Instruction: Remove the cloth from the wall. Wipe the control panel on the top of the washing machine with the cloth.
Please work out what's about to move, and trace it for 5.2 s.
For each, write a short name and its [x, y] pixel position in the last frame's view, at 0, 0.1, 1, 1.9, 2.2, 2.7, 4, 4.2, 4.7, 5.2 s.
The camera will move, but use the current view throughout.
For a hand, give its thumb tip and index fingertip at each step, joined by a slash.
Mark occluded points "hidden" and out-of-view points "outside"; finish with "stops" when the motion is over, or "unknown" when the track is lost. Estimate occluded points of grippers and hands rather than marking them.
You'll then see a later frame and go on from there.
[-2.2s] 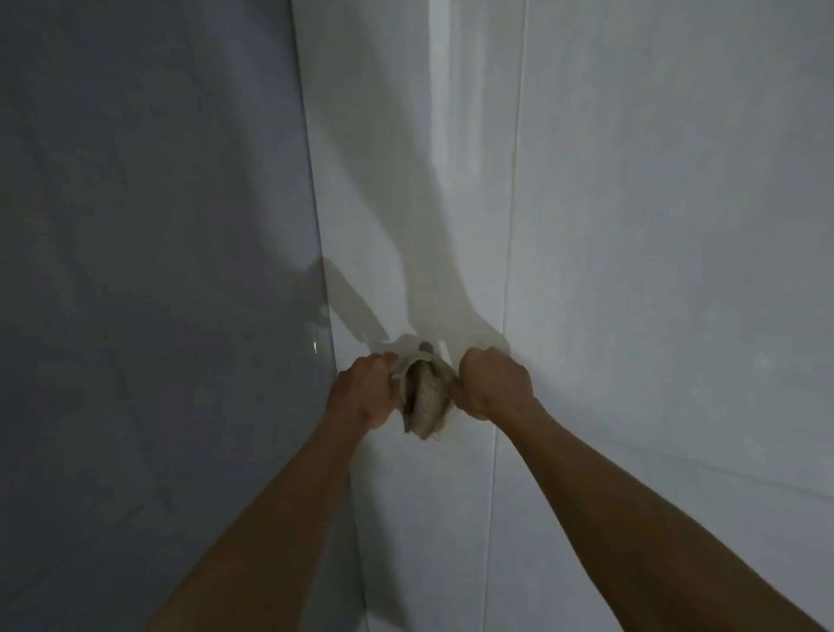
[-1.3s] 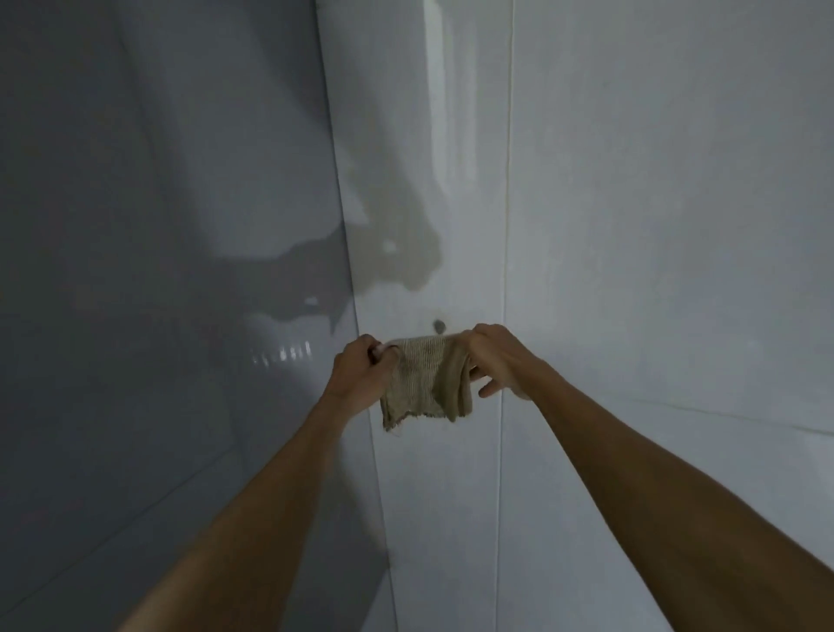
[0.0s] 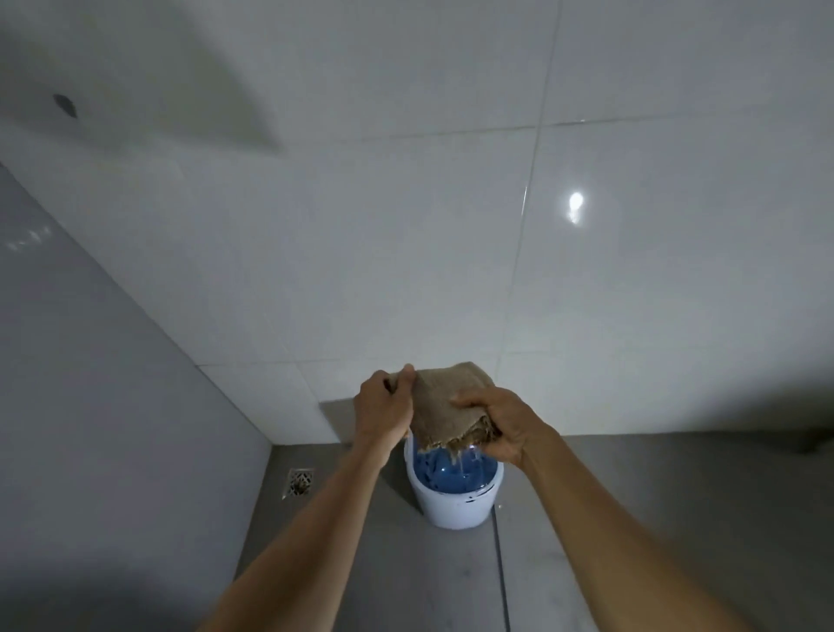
beige ribbed cloth: [447, 404] [468, 410] [468, 431] [465, 429] [445, 416] [415, 421] [416, 414] [414, 415] [425, 407] [419, 403]
left hand: [409, 360]/[405, 392] [434, 374]/[423, 408] [415, 423]/[415, 424] [427, 442]/[422, 425] stops
right hand: [443, 405]/[443, 393] [470, 413]/[465, 399] [465, 430]/[467, 425] [466, 430]/[464, 424] [448, 418]/[444, 421] [415, 420]/[414, 417] [424, 411]/[417, 413] [422, 409]/[412, 413] [433, 401]/[430, 405] [429, 404]/[427, 403]

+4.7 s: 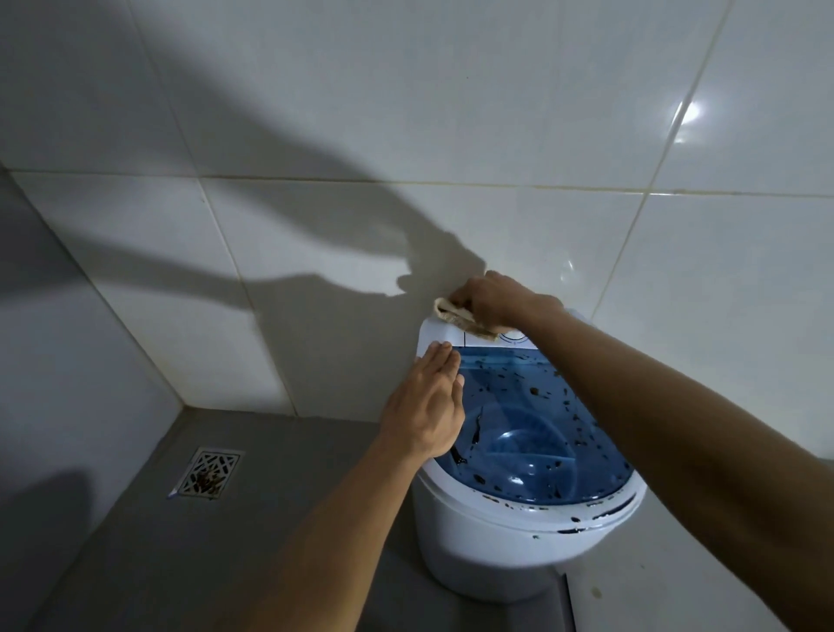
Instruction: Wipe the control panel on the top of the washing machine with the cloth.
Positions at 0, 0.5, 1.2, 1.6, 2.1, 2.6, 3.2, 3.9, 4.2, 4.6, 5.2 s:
beige ribbed cloth: [460, 317] [449, 306] [454, 315] [448, 306] [450, 316] [537, 317] [552, 315] [536, 309] [547, 341] [561, 314] [554, 317]
right hand: [479, 303]/[470, 314] [471, 307]/[465, 310] [464, 340]/[447, 313] [467, 322]/[462, 309] [478, 311]/[447, 312] [549, 309]/[526, 313] [576, 306]/[544, 314] [539, 318]/[535, 301] [544, 355]/[545, 319] [566, 316]/[577, 305] [555, 315]/[564, 294]

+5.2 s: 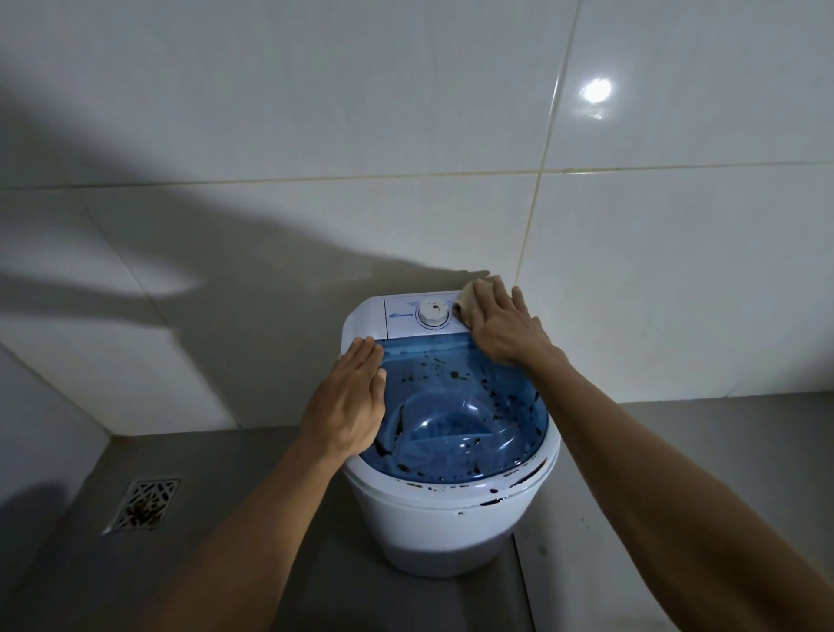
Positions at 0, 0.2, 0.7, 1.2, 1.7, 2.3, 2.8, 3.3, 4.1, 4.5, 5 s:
beige ribbed cloth: [470, 301] [492, 326] [457, 339] [429, 338] [420, 347] [447, 329] [449, 325] [436, 339] [389, 313] [451, 331] [417, 319]
right hand: [468, 299]/[479, 277] [476, 351]/[474, 309] [465, 346]/[457, 329] [435, 340]/[425, 328] [425, 350]/[415, 339] [463, 332]/[446, 330] [460, 318]/[448, 323] [445, 344]/[435, 335] [413, 327]/[395, 306] [476, 335]/[453, 321] [416, 342]/[414, 304]

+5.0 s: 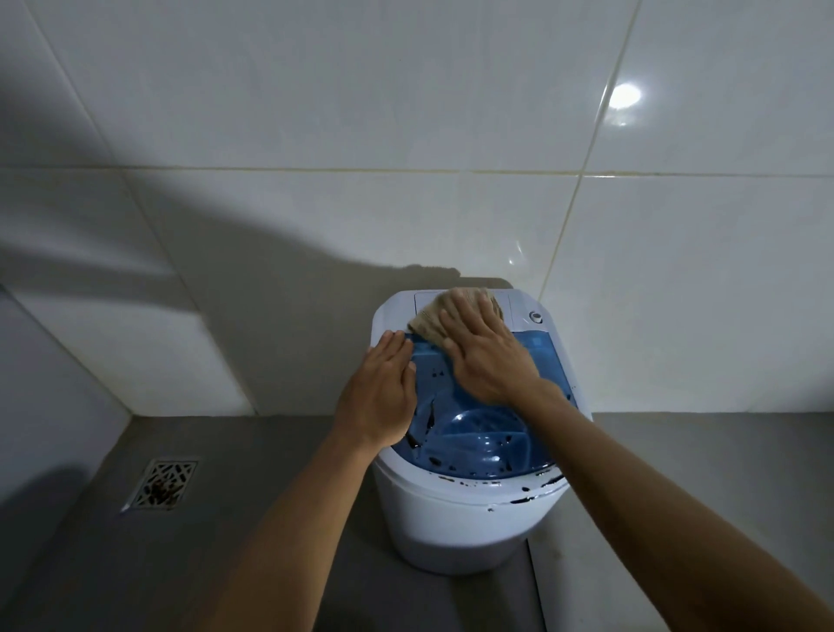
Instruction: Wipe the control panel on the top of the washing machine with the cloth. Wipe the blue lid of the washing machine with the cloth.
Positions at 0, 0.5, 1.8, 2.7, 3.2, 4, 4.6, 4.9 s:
beige ribbed cloth: [450, 314] [446, 316] [525, 329] [548, 437] [459, 450] [494, 440] [455, 435] [460, 370]
right hand: [448, 338]/[446, 300] [445, 340]/[434, 315] [508, 341]/[521, 310] [528, 478]/[541, 433] [414, 506]/[431, 448] [474, 483]/[482, 429] [421, 481]/[420, 425] [419, 389]/[417, 346]

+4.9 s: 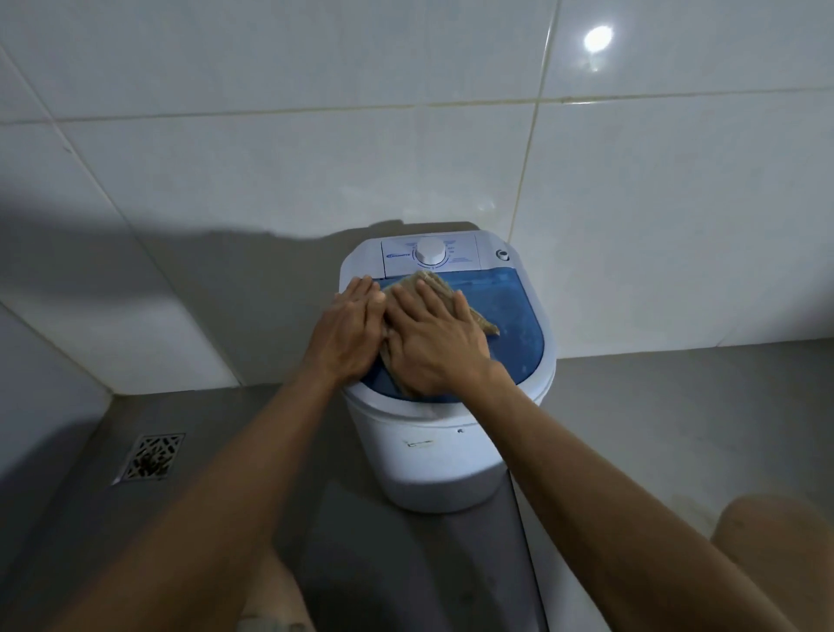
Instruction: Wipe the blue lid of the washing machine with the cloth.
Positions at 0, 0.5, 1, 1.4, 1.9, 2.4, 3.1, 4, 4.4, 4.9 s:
beige ribbed cloth: [427, 306] [425, 309] [469, 337] [450, 291] [456, 282] [493, 290] [464, 358] [456, 384] [426, 376] [439, 381]
left hand: [375, 295]/[374, 280] [382, 297]/[374, 280] [386, 305]/[374, 276] [389, 305]/[377, 278] [386, 305]/[376, 278] stops
right hand: [386, 326]/[384, 287] [390, 335]/[387, 298] [450, 372]/[445, 323] [421, 314]/[419, 283] [430, 292]/[433, 266] [468, 298]/[473, 274] [422, 397]/[422, 357] [445, 430]/[410, 416] [386, 420]/[364, 419] [395, 429]/[379, 430]

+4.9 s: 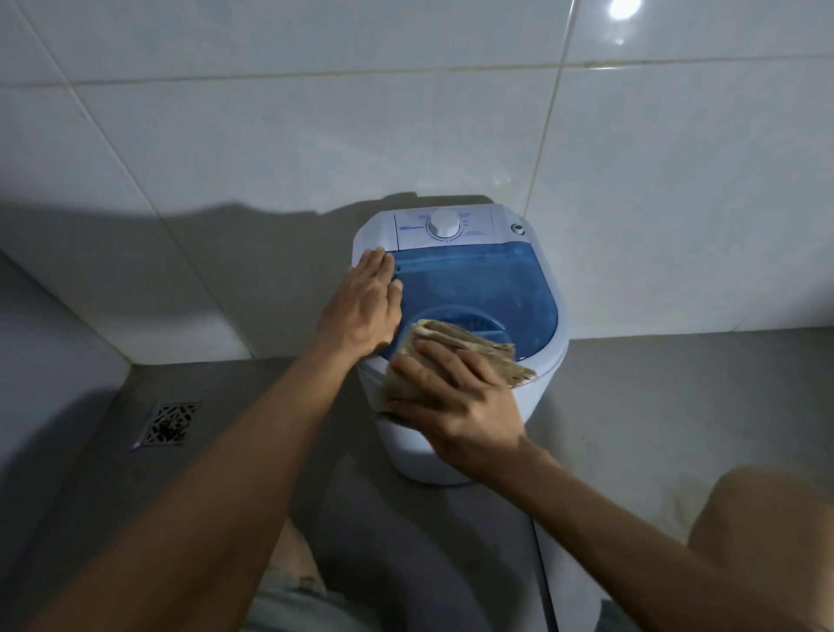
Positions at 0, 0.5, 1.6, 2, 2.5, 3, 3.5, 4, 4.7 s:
beige ribbed cloth: [450, 354] [468, 358] [481, 305] [473, 311] [466, 322] [462, 315] [444, 308] [440, 314] [474, 311]
right hand: [405, 400]/[389, 400] [446, 402]/[420, 406] [489, 304]/[477, 298] [478, 322]/[458, 321] [477, 321]/[448, 325] [468, 321]/[460, 313] [466, 327]/[447, 331] [463, 315]/[430, 293] [486, 318]/[467, 297]

